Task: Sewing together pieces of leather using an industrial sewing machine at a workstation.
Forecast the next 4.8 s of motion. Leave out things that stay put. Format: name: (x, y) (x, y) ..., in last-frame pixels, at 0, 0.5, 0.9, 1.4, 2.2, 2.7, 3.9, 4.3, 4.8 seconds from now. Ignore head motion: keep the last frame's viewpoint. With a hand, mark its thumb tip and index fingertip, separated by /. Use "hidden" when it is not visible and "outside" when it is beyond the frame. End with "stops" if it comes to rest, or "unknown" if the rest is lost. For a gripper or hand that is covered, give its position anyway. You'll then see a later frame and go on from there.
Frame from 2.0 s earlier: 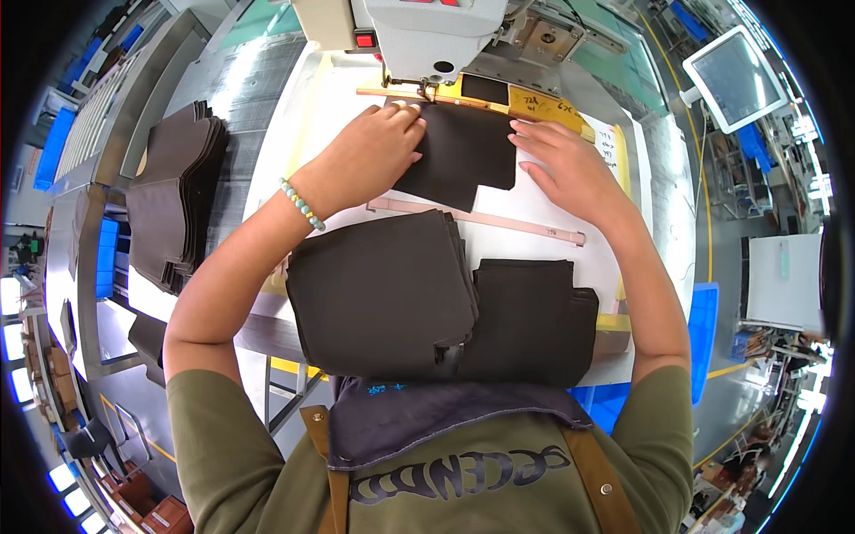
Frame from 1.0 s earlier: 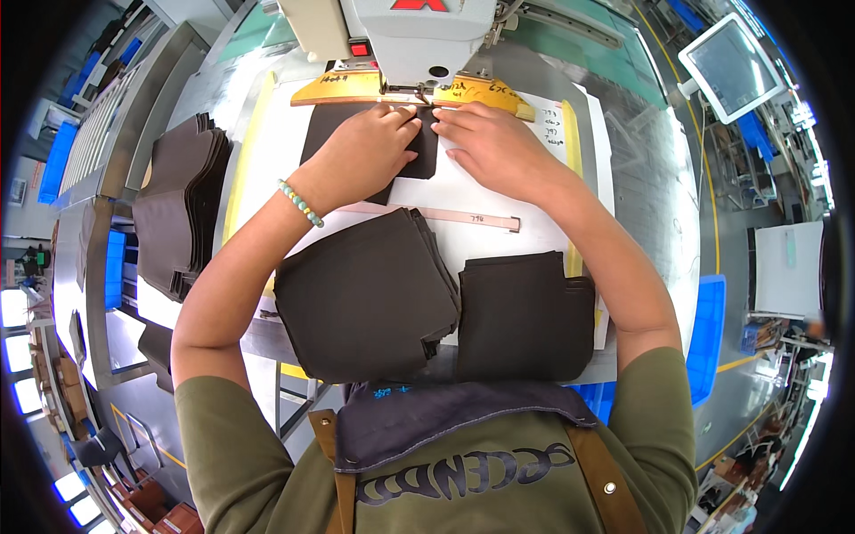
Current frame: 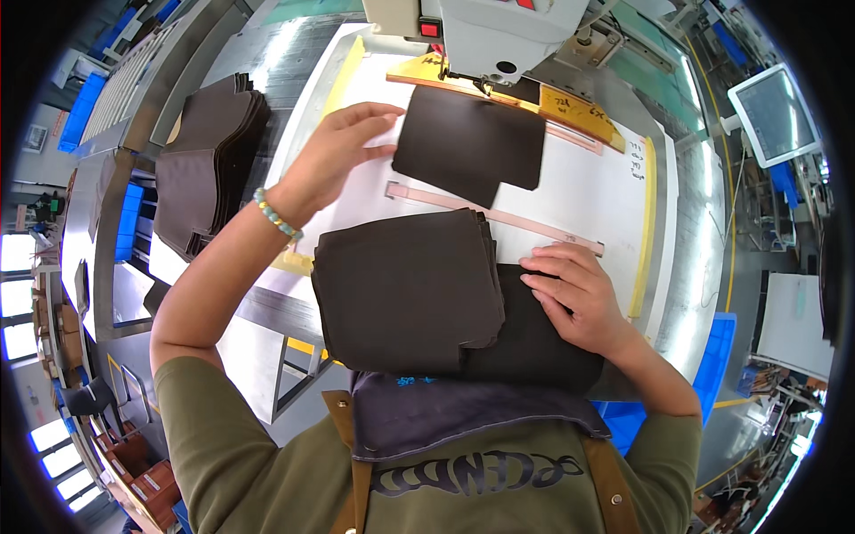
dark brown notched leather piece: (470, 140) (483, 134) (242, 92) (162, 148) (180, 150) (188, 147) hidden hidden hidden
stack of dark brown leather pieces: (210, 160) (210, 160) (210, 160) (210, 160) (210, 160) (210, 160) (221, 173) (191, 200) (186, 205)
left hand: (392, 117)/(403, 118) (446, 120)/(448, 123) (211, 87)/(214, 69) (140, 178)/(142, 152) (149, 190)/(156, 158) (156, 181)/(161, 153) (189, 134)/(199, 118) (174, 136)/(176, 124) (195, 140)/(197, 147)
right hand: (538, 292)/(529, 280) (495, 268)/(478, 248) (501, 271)/(486, 249) (502, 268)/(484, 246) (502, 267)/(485, 244) (502, 271)/(486, 246) (552, 287)/(547, 264) (552, 280)/(553, 261) (564, 271)/(571, 254)

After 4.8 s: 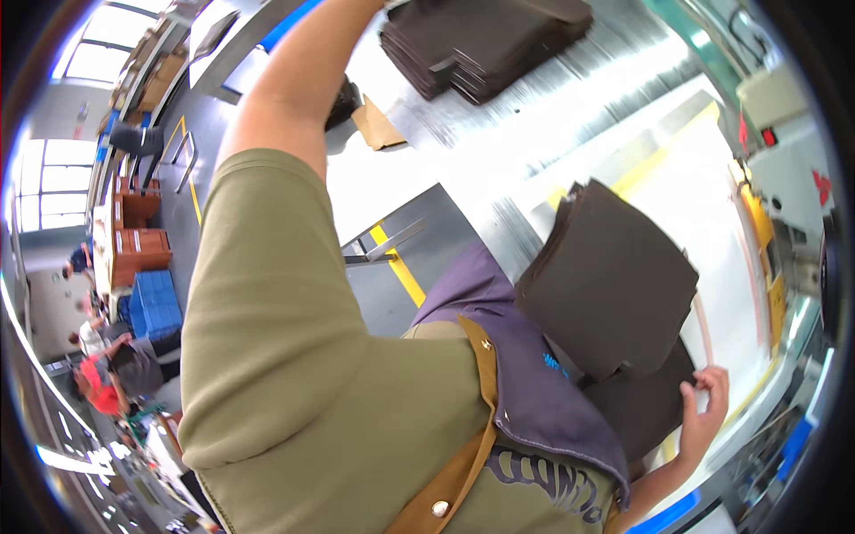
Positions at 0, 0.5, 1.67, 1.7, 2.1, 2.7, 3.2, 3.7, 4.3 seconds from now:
stack of dark brown leather pieces: (484, 37) (485, 63) (345, 192) (345, 188) (352, 193) stops
dark brown leather sheet: hidden hidden (460, 83) (460, 83) (460, 83) (340, 169) (341, 180) (342, 180) (349, 178)
left hand: outside/(477, 0) (502, 19)/(475, 27) (326, 184)/(322, 187) (324, 182)/(320, 185) (349, 85)/(349, 75) (304, 182)/(302, 188) (301, 199)/(304, 204) (301, 189)/(298, 206) (326, 187)/(306, 187)
right hand: (685, 388)/(700, 381) (682, 382)/(698, 375) (704, 376)/(708, 375) stops

